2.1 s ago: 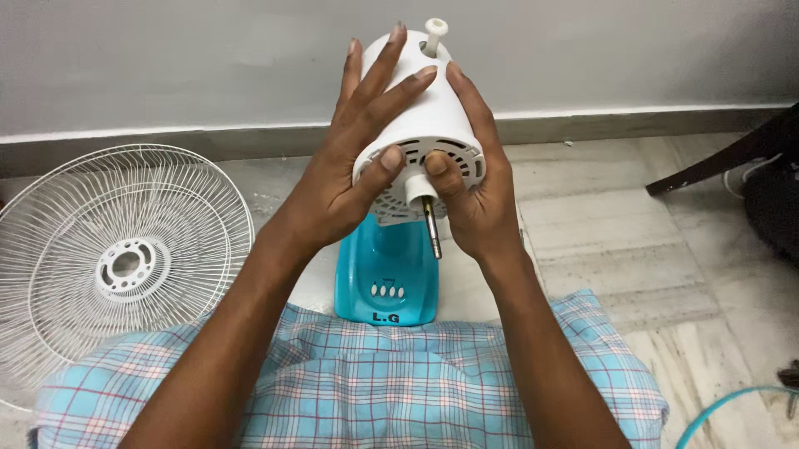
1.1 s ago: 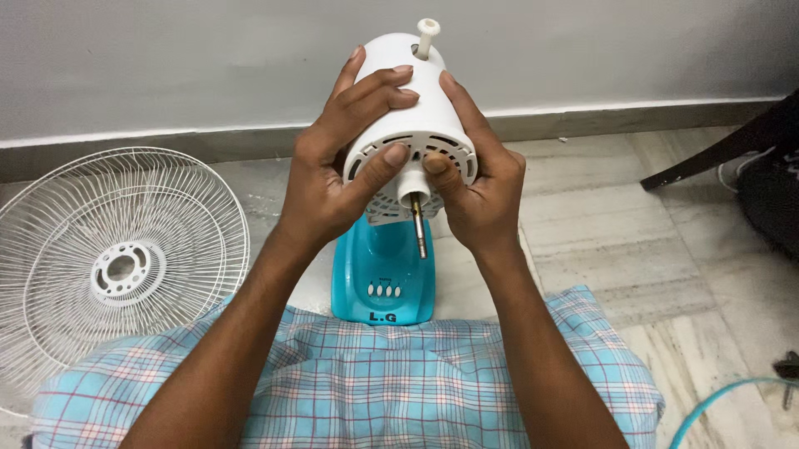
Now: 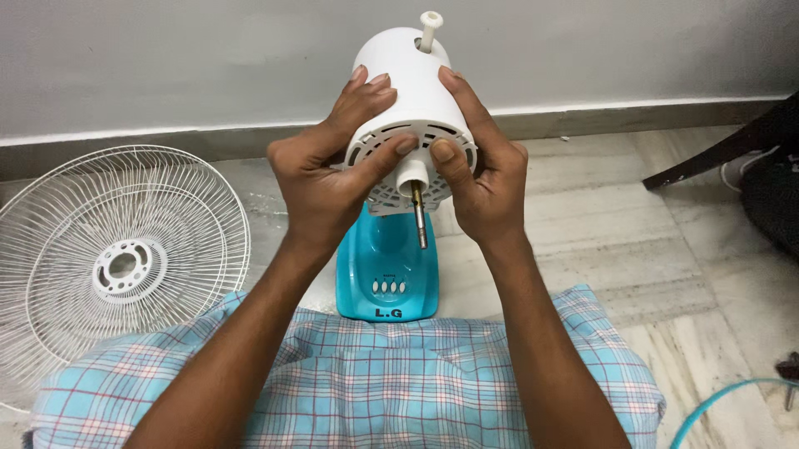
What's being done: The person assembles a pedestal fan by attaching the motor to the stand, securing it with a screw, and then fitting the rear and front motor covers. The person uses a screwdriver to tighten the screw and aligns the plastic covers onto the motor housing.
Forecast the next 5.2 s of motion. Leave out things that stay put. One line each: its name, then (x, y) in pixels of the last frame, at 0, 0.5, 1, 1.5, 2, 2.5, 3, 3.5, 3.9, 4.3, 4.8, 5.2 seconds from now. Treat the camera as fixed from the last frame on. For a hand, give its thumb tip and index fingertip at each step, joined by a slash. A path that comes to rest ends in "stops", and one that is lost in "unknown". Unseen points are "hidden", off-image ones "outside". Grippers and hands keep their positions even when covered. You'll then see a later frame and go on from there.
left hand: (411, 145)/(390, 95) (390, 175)/(356, 61) (390, 169)/(360, 53) (391, 172)/(359, 59) (392, 193)/(353, 59) (390, 221)/(353, 58) (381, 218)/(342, 58) (389, 223)/(345, 60) (392, 217)/(354, 63) (390, 216)/(348, 61) (389, 189)/(360, 62) (377, 188)/(357, 67)
right hand: (438, 148)/(452, 79) (436, 146)/(452, 77) (432, 148)/(449, 79) (424, 179)/(467, 74) (428, 188)/(463, 79) (416, 220)/(460, 83) (448, 225)/(461, 79) (431, 232)/(464, 83) (413, 226)/(464, 94) (414, 226)/(464, 91) (453, 185)/(471, 75) (442, 185)/(463, 79)

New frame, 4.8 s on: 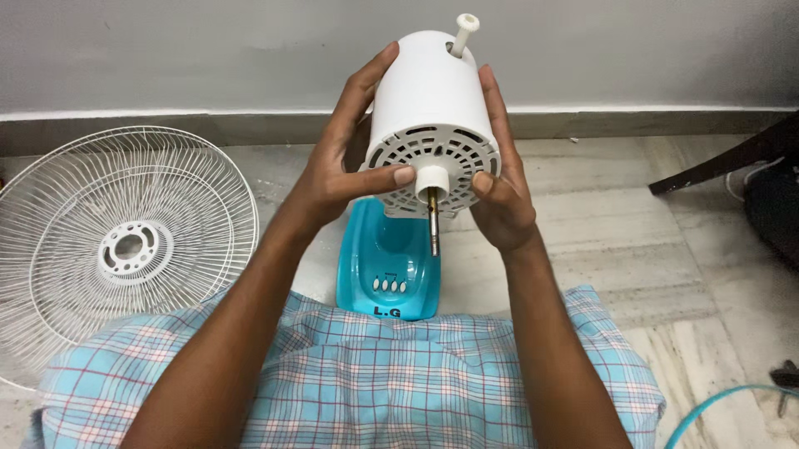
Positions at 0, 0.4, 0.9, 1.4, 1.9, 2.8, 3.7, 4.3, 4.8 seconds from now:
left hand: (407, 188)/(383, 59) (395, 186)/(379, 64) (398, 211)/(368, 63) (404, 208)/(367, 69) (396, 229)/(360, 97) (357, 239)/(336, 247) (393, 220)/(355, 141) (408, 214)/(395, 158) (395, 179)/(390, 146)
right hand: (472, 186)/(491, 77) (461, 186)/(483, 80) (449, 208)/(491, 85) (450, 198)/(484, 87) (436, 213)/(448, 142) (427, 236)/(441, 257) (457, 192)/(454, 170) (467, 178)/(460, 141) (467, 177)/(458, 142)

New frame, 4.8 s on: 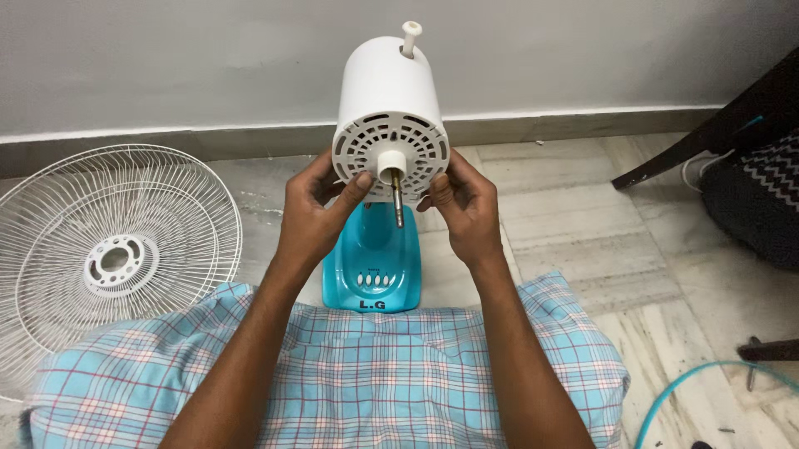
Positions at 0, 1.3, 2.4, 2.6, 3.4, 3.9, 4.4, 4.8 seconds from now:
fan with white motor and turquoise stand: (385, 187) (385, 195) (364, 196) stops
small metal screw: hidden hidden hidden hidden outside outside outside (673, 433)
left hand: (369, 178)/(364, 149) (385, 131)/(353, 63) (397, 110)/(311, 47) (530, 188)/(507, 136) outside/(696, 434) (651, 443)/(638, 418) (645, 442)/(632, 418) (663, 433)/(646, 414)
right hand: (434, 174)/(427, 142) (427, 147)/(435, 104) (463, 169)/(478, 136) (561, 216)/(551, 191) outside outside outside outside

